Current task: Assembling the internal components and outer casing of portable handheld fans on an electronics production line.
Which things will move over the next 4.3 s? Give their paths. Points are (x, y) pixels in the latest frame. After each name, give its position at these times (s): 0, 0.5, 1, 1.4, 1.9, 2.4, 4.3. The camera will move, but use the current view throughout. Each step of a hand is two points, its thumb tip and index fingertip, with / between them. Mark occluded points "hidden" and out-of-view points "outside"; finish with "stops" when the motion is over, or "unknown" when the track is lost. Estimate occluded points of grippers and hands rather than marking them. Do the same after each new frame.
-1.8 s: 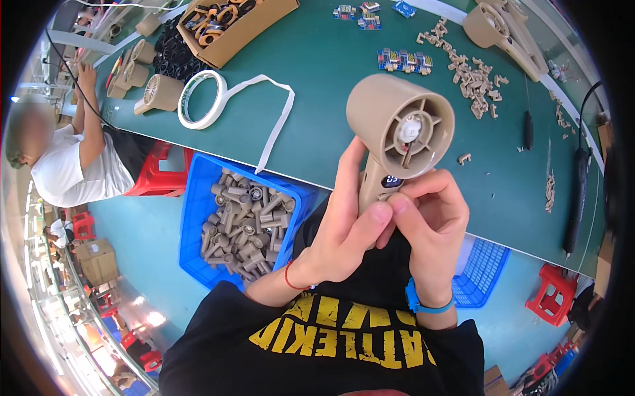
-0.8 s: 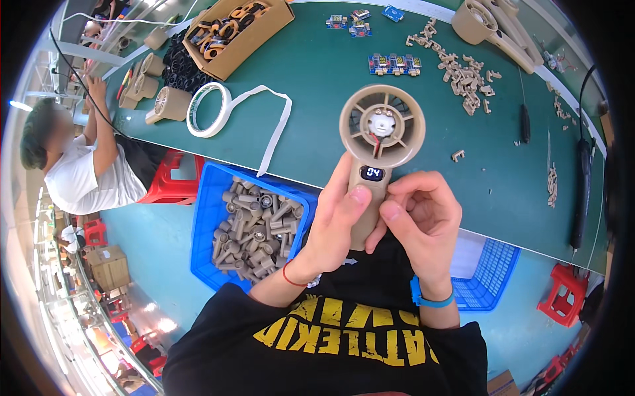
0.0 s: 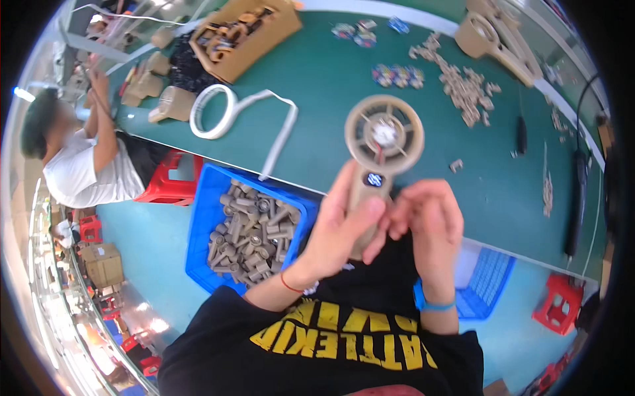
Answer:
beige handheld fan with digital display: (377, 171) (402, 194) (463, 252) (402, 163) (441, 153) (437, 137) (438, 144)
left hand: (382, 200)/(382, 165) (396, 230)/(400, 169) (437, 270)/(463, 223) (395, 200)/(405, 145) (431, 191)/(434, 127) (430, 179)/(427, 116) (429, 180)/(430, 123)
right hand: (432, 201)/(409, 192) (460, 205)/(448, 145) (557, 265)/(519, 202) (600, 234)/(599, 221) (586, 215)/(597, 205) (584, 211)/(593, 212) (589, 208)/(601, 206)

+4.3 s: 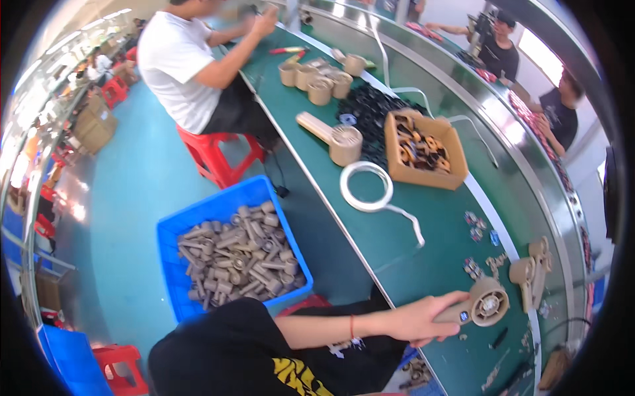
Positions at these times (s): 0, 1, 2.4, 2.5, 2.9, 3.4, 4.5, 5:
beige handheld fan with digital display: (468, 310) (428, 313) (388, 369) (387, 371) (384, 368) (412, 366) (402, 372) (401, 378)
black corded electric screwdriver: (516, 378) (516, 378) (515, 374) (517, 362) (518, 354) (504, 375) (483, 389) (484, 387)
left hand: (454, 327)/(469, 295) (431, 339)/(435, 313) (393, 382)/(386, 384) (392, 384)/(384, 384) (390, 389)/(390, 383) (428, 384)/(436, 376) (412, 387)/(411, 376) (411, 391)/(407, 383)
right hand: (517, 383)/(528, 384) (417, 360)/(441, 337) (530, 374)/(536, 346) (534, 355)/(540, 333) (532, 344)/(540, 325) (532, 374)/(544, 348) outside/(527, 381) outside/(523, 381)

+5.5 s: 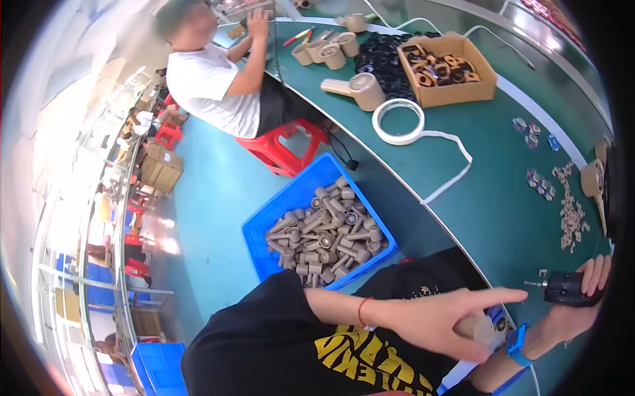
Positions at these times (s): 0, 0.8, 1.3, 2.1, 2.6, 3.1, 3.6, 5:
beige handheld fan with digital display: (476, 329) (485, 331) (469, 330) (483, 332) (482, 332) (454, 328) (459, 323) (472, 316)
left hand: (474, 353)/(517, 290) (487, 357)/(527, 270) (471, 363)/(515, 267) (491, 355)/(525, 271) (488, 357)/(525, 274) (460, 347)/(466, 339) (467, 346)/(480, 332) (485, 335)/(485, 324)

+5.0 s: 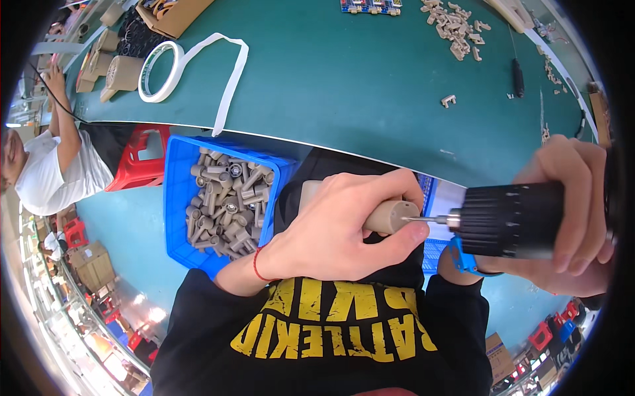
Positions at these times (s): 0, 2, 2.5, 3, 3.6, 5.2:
beige handheld fan with digital display: (382, 217) (294, 76) (302, 80) (266, 91) (358, 234) (327, 97)
black corded electric screwdriver: hidden hidden hidden (601, 158) (569, 122) (594, 151)
left hand: (419, 232)/(410, 216) (446, 73)/(358, 126) (435, 109)/(367, 132) (401, 141)/(360, 124) (409, 201)/(430, 178) (398, 135)/(398, 123)

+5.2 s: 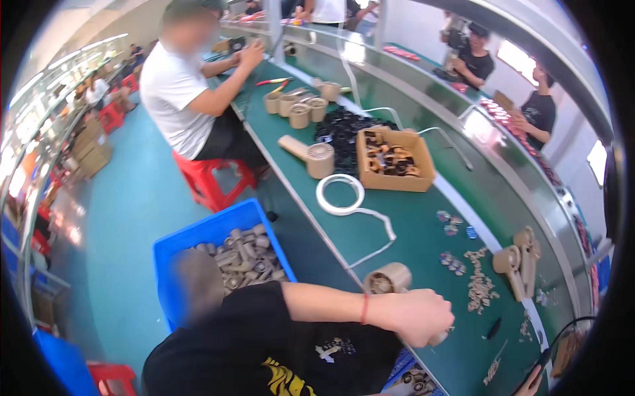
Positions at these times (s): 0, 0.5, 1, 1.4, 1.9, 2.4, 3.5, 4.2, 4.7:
beige handheld fan with digital display: (401, 293) (402, 298) (401, 301) (407, 332) hidden hidden outside hidden outside
black corded electric screwdriver: (534, 374) (531, 380) (529, 384) (517, 378) stops
left hand: (418, 331)/(422, 326) (422, 336)/(425, 329) (413, 360)/(423, 337) (389, 383)/(394, 378) (397, 394)/(408, 389) (422, 314)/(428, 312) (420, 322)/(424, 321) (412, 316)/(416, 317) (357, 307)/(407, 188)

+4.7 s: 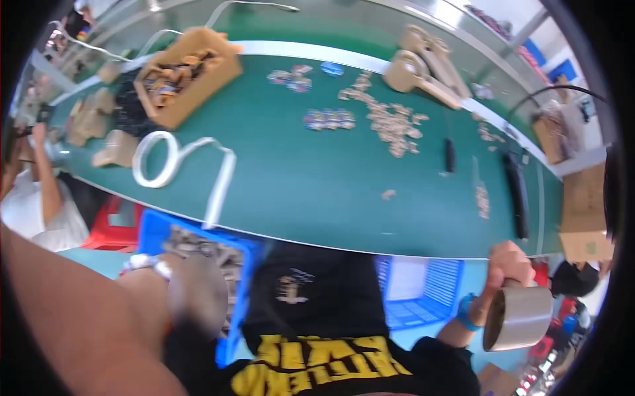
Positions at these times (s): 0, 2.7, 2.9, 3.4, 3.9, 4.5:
beige handheld fan with digital display: (516, 302) (559, 277) (416, 295) (438, 222) (517, 373) (508, 306)
left hand: (176, 339)/(70, 217) (321, 198)/(328, 163) (310, 199)/(316, 166) (300, 190)/(307, 161) (312, 197)/(322, 177) (319, 200)/(333, 184)
right hand: (488, 264)/(493, 273) (555, 286)/(544, 298) (412, 262)/(429, 266) (457, 217)/(416, 205) (483, 362)/(485, 363) (483, 303)/(468, 288)

